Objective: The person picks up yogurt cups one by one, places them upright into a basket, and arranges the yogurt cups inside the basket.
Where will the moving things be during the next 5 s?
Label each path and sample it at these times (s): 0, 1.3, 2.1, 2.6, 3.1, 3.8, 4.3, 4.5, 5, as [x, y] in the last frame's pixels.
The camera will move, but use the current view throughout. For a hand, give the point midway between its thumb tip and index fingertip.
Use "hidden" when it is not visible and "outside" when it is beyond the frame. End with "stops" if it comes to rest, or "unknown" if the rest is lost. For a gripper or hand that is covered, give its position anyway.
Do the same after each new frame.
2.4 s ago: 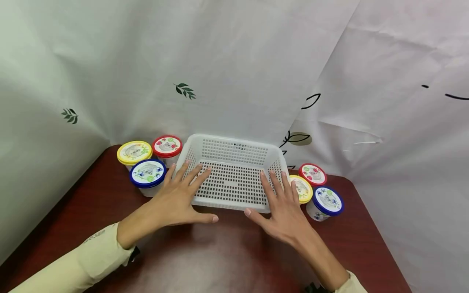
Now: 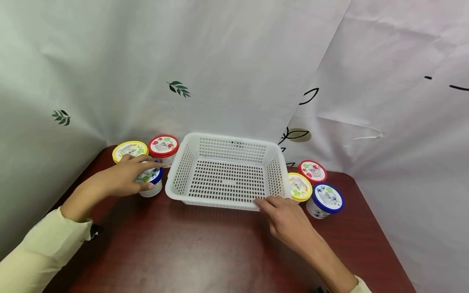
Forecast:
yogurt cup with blue lid: [147, 177] [148, 178] [148, 179] [145, 178] [145, 172] [145, 162] [147, 157] [149, 155] [156, 152]
left hand: [152, 178] [153, 182] [152, 181] [150, 179] [149, 173] [146, 161] [149, 155] [152, 154] [160, 152]

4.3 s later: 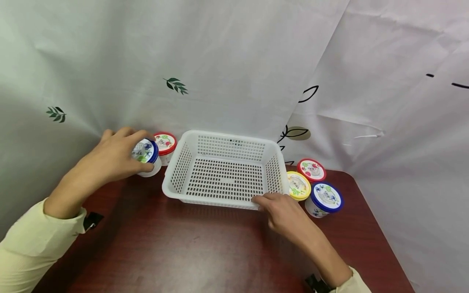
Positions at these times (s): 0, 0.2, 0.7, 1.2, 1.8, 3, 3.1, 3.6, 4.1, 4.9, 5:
yogurt cup with blue lid: [143, 155] [146, 153] [152, 151] [158, 149] [165, 151] [188, 163] [190, 164] [195, 169] [197, 175] stops
left hand: [146, 154] [149, 152] [156, 150] [163, 149] [170, 152] [192, 167] [194, 169] [200, 173] [203, 179] [205, 182] [206, 182]

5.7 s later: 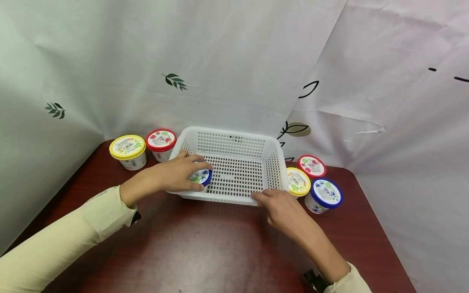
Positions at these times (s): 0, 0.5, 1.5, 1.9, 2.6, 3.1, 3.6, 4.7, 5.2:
left hand: [203, 181] [205, 181] [206, 179] [207, 176] [198, 161] [185, 153] [163, 142] [135, 150] [137, 149]

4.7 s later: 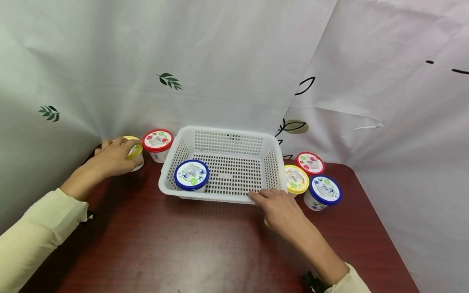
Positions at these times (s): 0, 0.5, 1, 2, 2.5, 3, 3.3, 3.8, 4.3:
yogurt cup with yellow lid: [127, 153] [127, 153] [127, 154] [128, 154] [128, 153] [128, 153] [128, 153] [124, 145] [125, 133]
left hand: [132, 150] [133, 150] [133, 153] [131, 151] [131, 151] [129, 151] [128, 149] [121, 140] [121, 128]

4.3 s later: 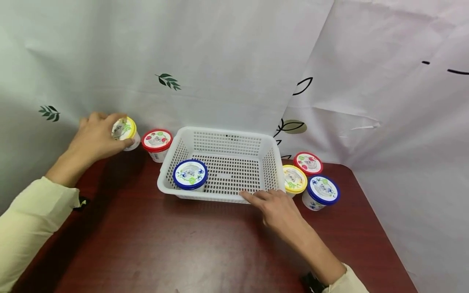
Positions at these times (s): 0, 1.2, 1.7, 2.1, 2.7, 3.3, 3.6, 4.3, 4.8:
yogurt cup with yellow lid: [124, 133] [172, 130] [187, 138] [191, 143] [192, 148] [195, 152] stops
left hand: [121, 128] [175, 126] [190, 135] [194, 141] [196, 146] [199, 149] stops

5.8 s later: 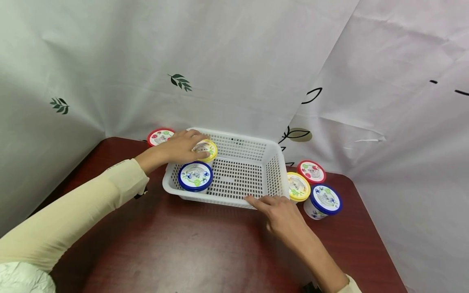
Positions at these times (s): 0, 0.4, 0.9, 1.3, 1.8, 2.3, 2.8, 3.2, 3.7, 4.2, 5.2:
yogurt cup with red lid: [163, 143] [163, 143] [163, 143] [164, 144] [164, 144] [164, 144] [164, 144] [164, 144] [163, 144] [161, 140] [160, 125]
left hand: [204, 145] [194, 136] [175, 131] [169, 134] [167, 137] [168, 140] [168, 139] [168, 140] [168, 139] [163, 134] [162, 118]

